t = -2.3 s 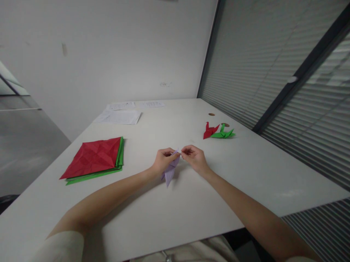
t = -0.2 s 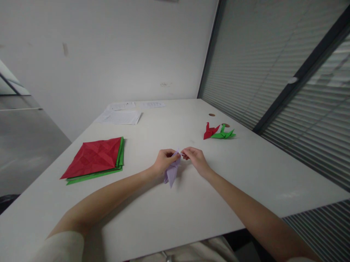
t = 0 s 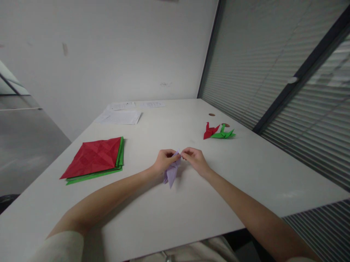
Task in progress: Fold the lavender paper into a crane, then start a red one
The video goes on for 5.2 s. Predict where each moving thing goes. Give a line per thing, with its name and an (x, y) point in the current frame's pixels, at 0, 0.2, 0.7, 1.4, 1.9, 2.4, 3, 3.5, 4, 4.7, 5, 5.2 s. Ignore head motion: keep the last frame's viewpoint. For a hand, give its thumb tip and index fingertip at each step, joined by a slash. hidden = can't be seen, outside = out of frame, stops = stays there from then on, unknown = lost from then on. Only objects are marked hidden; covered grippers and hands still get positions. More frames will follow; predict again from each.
lavender paper crane: (172, 171) (173, 170) (176, 167) (174, 169) (174, 167) (178, 162) (173, 168) (172, 169) (172, 168) (173, 167) (176, 152) (177, 150)
left hand: (182, 155)/(180, 157) (183, 155)/(181, 157) (184, 156)/(183, 161) (183, 158)/(180, 157) (182, 157)/(180, 158) (181, 156)/(180, 158) (182, 155)/(181, 156) (182, 156)/(180, 156) (183, 157)/(181, 158) (182, 158)/(182, 159) (178, 155)/(174, 146) (176, 153)/(168, 147)
right hand: (181, 154)/(181, 155) (181, 153)/(182, 155) (185, 150)/(183, 146) (183, 156)/(183, 154) (183, 156)/(183, 155) (182, 155)/(183, 154) (183, 154)/(185, 150) (182, 155)/(182, 153) (184, 155)/(185, 157) (185, 155)/(185, 157) (187, 149)/(188, 150) (190, 146)/(190, 148)

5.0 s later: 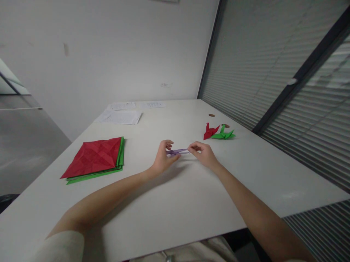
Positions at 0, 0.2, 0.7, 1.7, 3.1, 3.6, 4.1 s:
lavender paper crane: (176, 152) (178, 150) (178, 152) (182, 159) (185, 154) stops
left hand: (179, 155)/(174, 146) (177, 153)/(169, 147) (181, 154)/(175, 149) (184, 159)/(182, 162) (184, 157)/(182, 165) stops
right hand: (188, 149)/(188, 151) (190, 146)/(191, 148) (192, 143)/(189, 148) (180, 155)/(182, 156) (186, 149)/(185, 150) stops

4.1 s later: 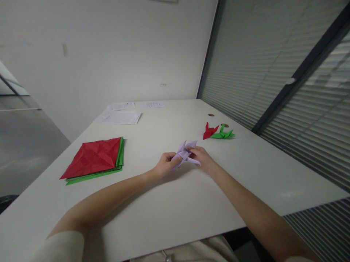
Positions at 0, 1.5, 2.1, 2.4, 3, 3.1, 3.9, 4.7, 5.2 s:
lavender paper crane: (185, 154) (186, 155) (186, 156) (187, 157) (188, 155) (188, 154) (185, 150) (180, 145) (176, 146)
left hand: (183, 157)/(181, 165) (185, 161)/(183, 166) (187, 170)/(185, 168) (187, 171)/(186, 170) (187, 169)/(186, 168) (186, 167)/(185, 166) (177, 159)/(175, 147) (168, 146)/(167, 145) (163, 145)/(157, 138)

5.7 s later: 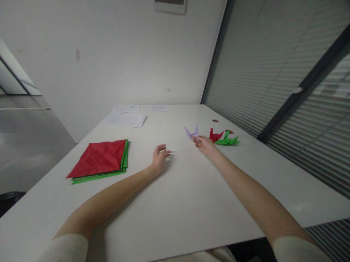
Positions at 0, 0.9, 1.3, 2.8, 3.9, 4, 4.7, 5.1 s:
lavender paper crane: (192, 135) (203, 131) stops
red square paper sheet: (102, 157) (102, 157) (107, 155) (175, 171) (184, 171) (183, 169) (182, 169) (182, 164)
left hand: (168, 151)/(166, 146) (169, 166)/(172, 162) (114, 166)/(119, 156) (161, 139)/(160, 142) (181, 175)/(182, 164) (180, 174)/(180, 162) (180, 179)/(180, 163) (184, 183)/(184, 178)
right hand: (196, 138)/(198, 135) (181, 160)/(181, 159) (180, 162)/(180, 163) (203, 154)/(185, 153) (192, 154)/(189, 150) (185, 159)/(182, 153) (186, 164)/(188, 153) (189, 163)/(186, 157)

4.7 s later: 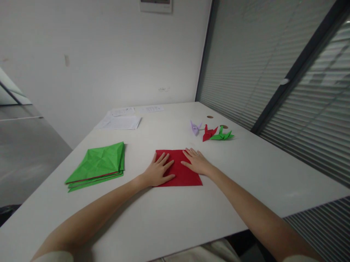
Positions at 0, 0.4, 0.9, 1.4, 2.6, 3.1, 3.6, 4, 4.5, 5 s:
red square paper sheet: (177, 167) (177, 162) (171, 157) (174, 155) (182, 155) (183, 155) (182, 154) (182, 151) (181, 152) (181, 142)
left hand: (175, 177)/(175, 161) (179, 181)/(179, 176) (175, 172)/(172, 173) (178, 185)/(180, 166) (167, 150)/(164, 145) (168, 156)/(167, 151) (165, 154)/(166, 152) (164, 155)/(165, 149) (167, 157)/(169, 152) (164, 151)/(165, 149)
right hand: (181, 162)/(183, 151) (184, 161)/(181, 155) (188, 176)/(179, 162) (196, 163)/(185, 161) (193, 145)/(196, 148) (193, 147)/(194, 149) (196, 146)/(193, 143) (198, 147)/(194, 143) (194, 153)/(189, 148) (193, 149)/(193, 149)

